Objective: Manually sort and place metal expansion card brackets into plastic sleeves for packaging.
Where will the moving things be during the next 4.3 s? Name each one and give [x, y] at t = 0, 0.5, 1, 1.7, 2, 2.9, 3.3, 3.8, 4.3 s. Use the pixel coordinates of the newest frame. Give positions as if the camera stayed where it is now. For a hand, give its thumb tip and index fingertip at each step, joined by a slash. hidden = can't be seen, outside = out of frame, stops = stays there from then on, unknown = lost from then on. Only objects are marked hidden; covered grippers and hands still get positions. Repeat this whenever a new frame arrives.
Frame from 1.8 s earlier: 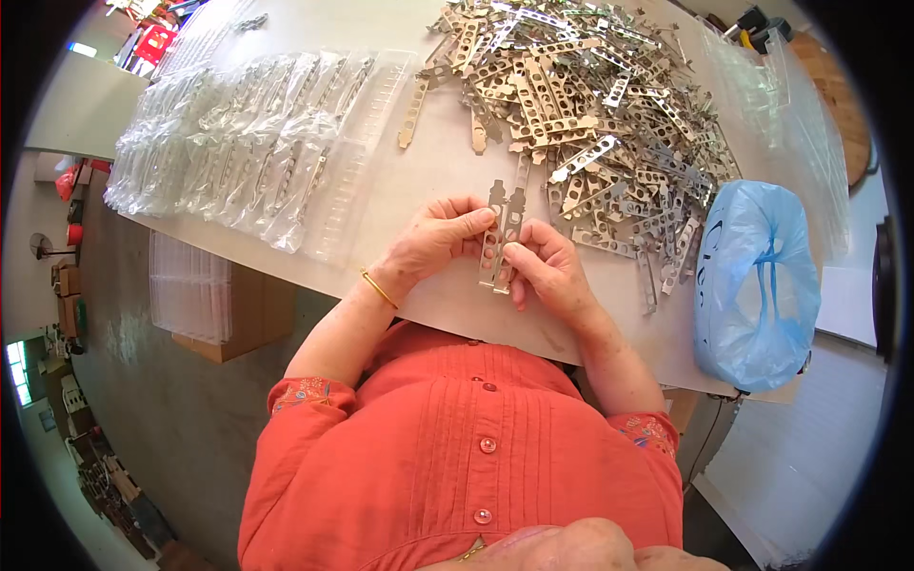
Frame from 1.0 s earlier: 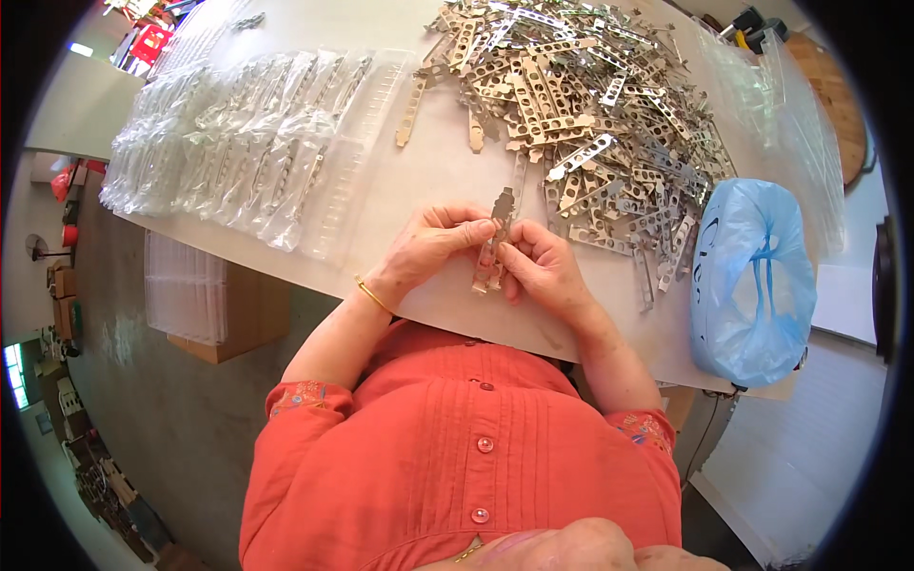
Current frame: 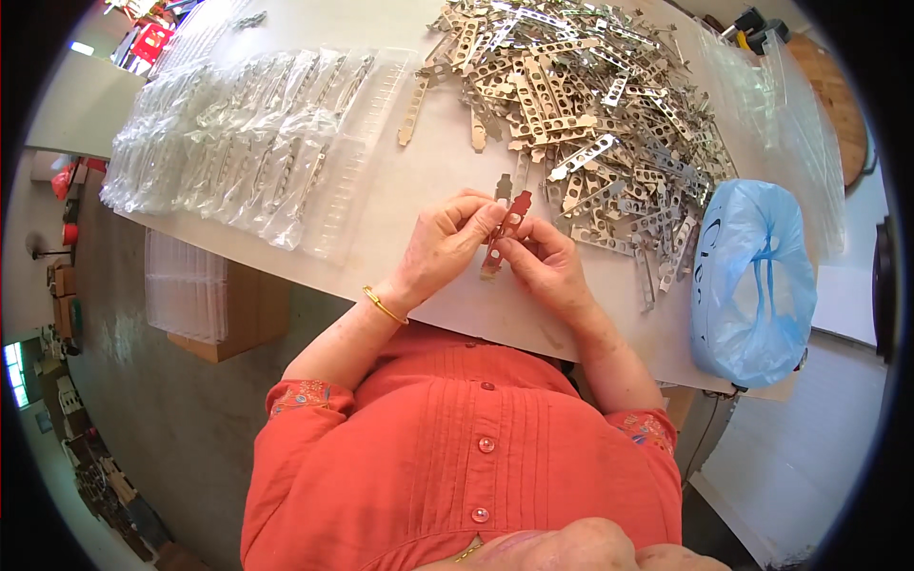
left hand: [503, 219]/[509, 220] [486, 216]/[485, 200] [487, 212]/[492, 211] [490, 215]/[494, 215] stops
right hand: [505, 247]/[507, 242] [520, 233]/[524, 240] [517, 235]/[517, 245] stops

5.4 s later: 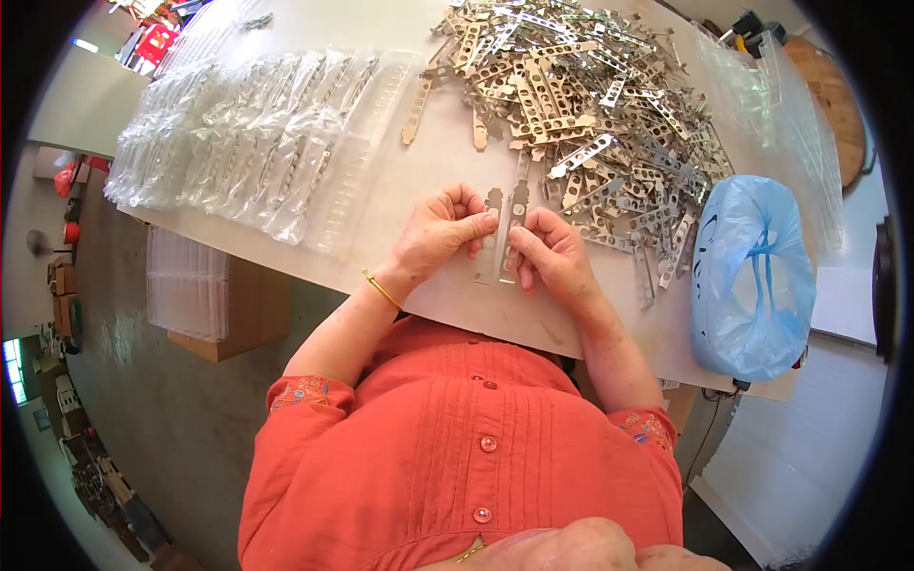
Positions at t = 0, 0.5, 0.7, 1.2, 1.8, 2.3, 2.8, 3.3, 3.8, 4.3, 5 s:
perforated metal bracket: [488, 237] [494, 235] [498, 237] [497, 248] [519, 241] [510, 233] [510, 233] [499, 224] stops
perforated metal bracket: [514, 231] [505, 235] [505, 236] [500, 248] [521, 239] [512, 231] [511, 233] [499, 224] stops
left hand: [494, 217]/[484, 215] [500, 215]/[492, 209] [504, 217]/[497, 211] [507, 233]/[504, 227] [521, 251]/[516, 256] [514, 250]/[517, 262] [511, 249]/[508, 257] [502, 233]/[500, 253] stops
right hand: [518, 231]/[520, 239] [511, 236]/[510, 243] [509, 238]/[509, 246] [507, 241]/[507, 232] [535, 230]/[529, 219] [525, 226]/[516, 200] [522, 232]/[520, 196] [546, 220]/[545, 196] [760, 247]/[754, 243] [738, 247]/[738, 241] [753, 232]/[754, 227]

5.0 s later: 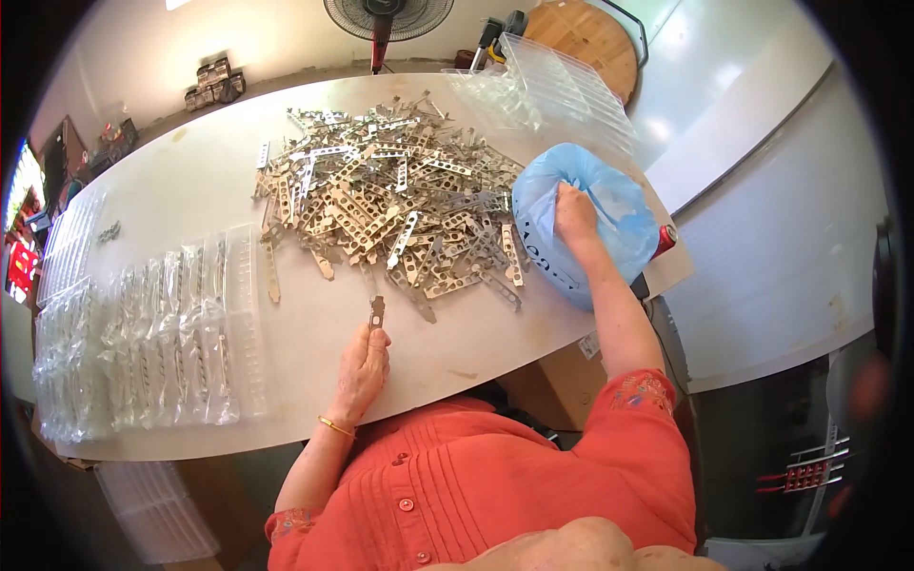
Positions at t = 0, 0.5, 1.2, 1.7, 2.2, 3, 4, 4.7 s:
perforated metal bracket: [376, 321] [369, 322] [377, 332] [371, 328] [348, 329] [376, 334] [357, 334] [361, 316]
perforated metal bracket: [376, 321] [369, 322] [377, 332] [371, 328] [348, 329] [376, 334] [357, 334] [361, 316]
clear plastic sleeve: hidden [574, 200] [420, 323] [410, 318] [421, 286] [421, 286] [417, 304] [419, 305]
left hand: [381, 329]/[388, 347] [376, 331]/[383, 348] [376, 326]/[394, 339] [373, 327]/[388, 344] [352, 327]/[373, 326] [379, 331]/[392, 350] [360, 332]/[381, 347] [367, 322]/[383, 334]
right hand: [560, 197]/[559, 193] [588, 201]/[585, 201] [419, 370]/[413, 361] [431, 351]/[430, 315] [451, 271]/[446, 273] [443, 277]/[438, 275] [421, 296]/[423, 308] [420, 315]/[417, 317]

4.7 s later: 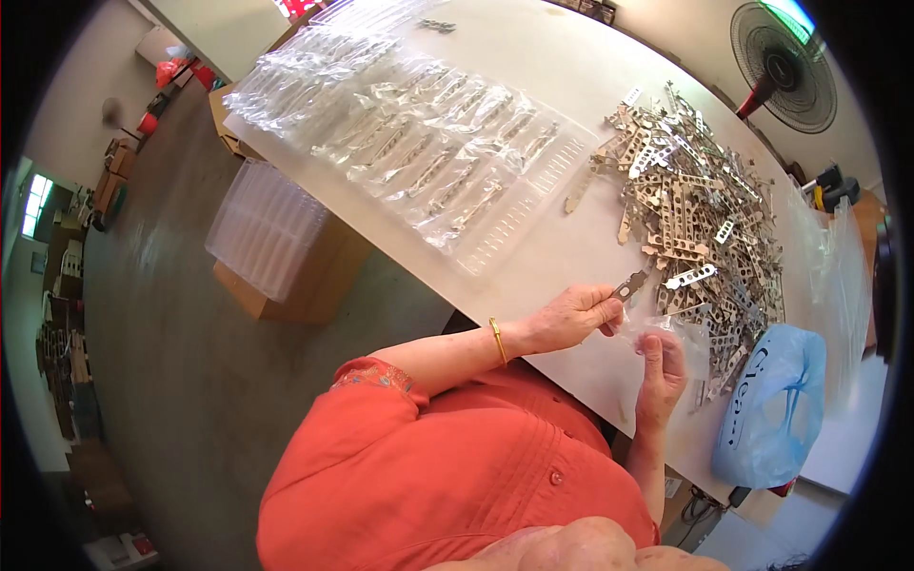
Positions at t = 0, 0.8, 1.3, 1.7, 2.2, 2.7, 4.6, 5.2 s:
perforated metal bracket: [621, 294] [607, 276] [591, 271] [586, 270] [591, 280] [594, 285] [596, 297] [585, 313]
perforated metal bracket: [621, 294] [607, 276] [591, 271] [586, 270] [591, 280] [594, 285] [596, 297] [585, 313]
clear plastic sleeve: [661, 334] [659, 319] [649, 312] [654, 317] [653, 327] [655, 330] [651, 328] [658, 324]
left hand: [622, 304]/[619, 323] [606, 287]/[608, 306] [595, 274]/[601, 296] [591, 269]/[597, 292] [592, 281]/[598, 305] [598, 286]/[608, 308] [600, 300]/[605, 320] [587, 316]/[589, 338]
right hand: [652, 341]/[647, 339] [656, 328]/[650, 330] [662, 321]/[656, 324] [665, 327]/[660, 328] [653, 336]/[651, 332] [654, 341]/[654, 335] [653, 328]/[643, 329] [677, 327]/[662, 331]

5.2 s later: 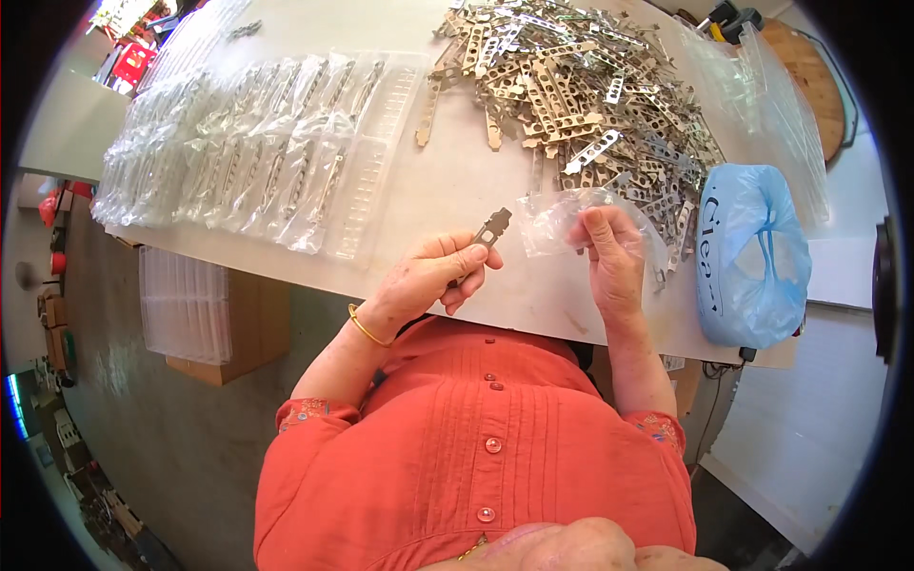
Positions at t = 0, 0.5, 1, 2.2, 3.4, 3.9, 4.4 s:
perforated metal bracket: [481, 243] [508, 248] [512, 254] [527, 260] [519, 258] [515, 245] [517, 247]
perforated metal bracket: [481, 243] [508, 248] [512, 254] [527, 260] [519, 258] [515, 245] [517, 247]
clear plastic sleeve: [574, 218] [545, 226] [538, 246] [540, 247] [530, 250] [520, 236] [518, 240]
left hand: [484, 246]/[499, 266] [507, 262]/[515, 233] [515, 271]/[522, 234] [519, 269]/[532, 249] [507, 273]/[523, 255] [500, 263]/[512, 251] [495, 266]/[511, 247]
right hand: [596, 213]/[583, 223] [548, 242]/[543, 240] [522, 261]/[519, 258] [516, 282]/[505, 242] [515, 273]/[507, 238] [522, 258]/[513, 240] [554, 236]/[543, 227]

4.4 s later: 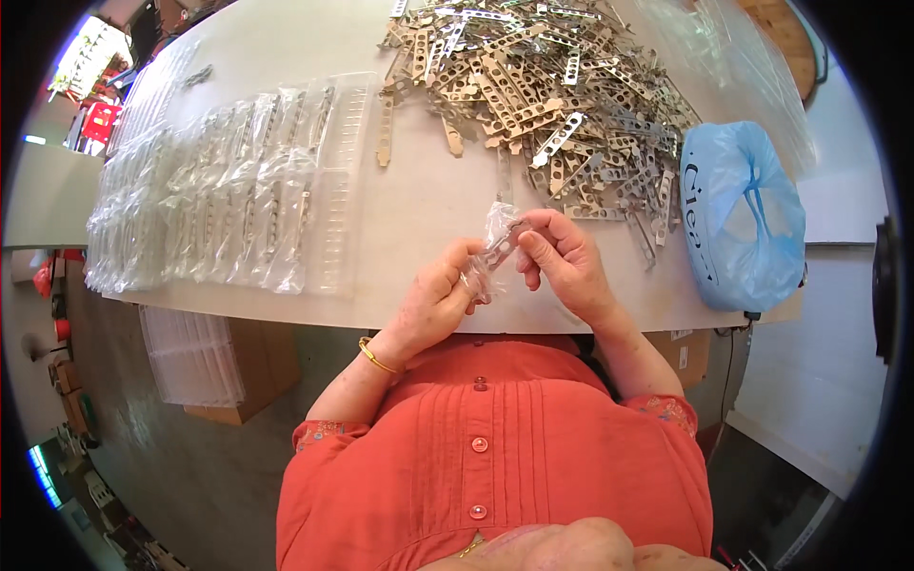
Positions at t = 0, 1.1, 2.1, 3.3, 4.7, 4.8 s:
perforated metal bracket: [494, 254] [505, 266] [506, 245] [509, 269] [499, 271] [471, 252]
perforated metal bracket: [494, 254] [505, 266] [506, 245] [509, 269] [499, 271] [471, 252]
clear plastic sleeve: [494, 247] [502, 267] [503, 246] [513, 265] [499, 271] [474, 249]
left hand: [476, 277]/[489, 255] [476, 261]/[484, 260] [481, 273]/[483, 260] [491, 287]/[490, 289] [478, 283]/[477, 280] [447, 272]/[446, 268]
right hand: [529, 237]/[518, 230] [540, 252]/[531, 261] [552, 228]/[537, 233] [527, 270]/[520, 262] [515, 272]/[512, 254] [519, 266]/[515, 243]

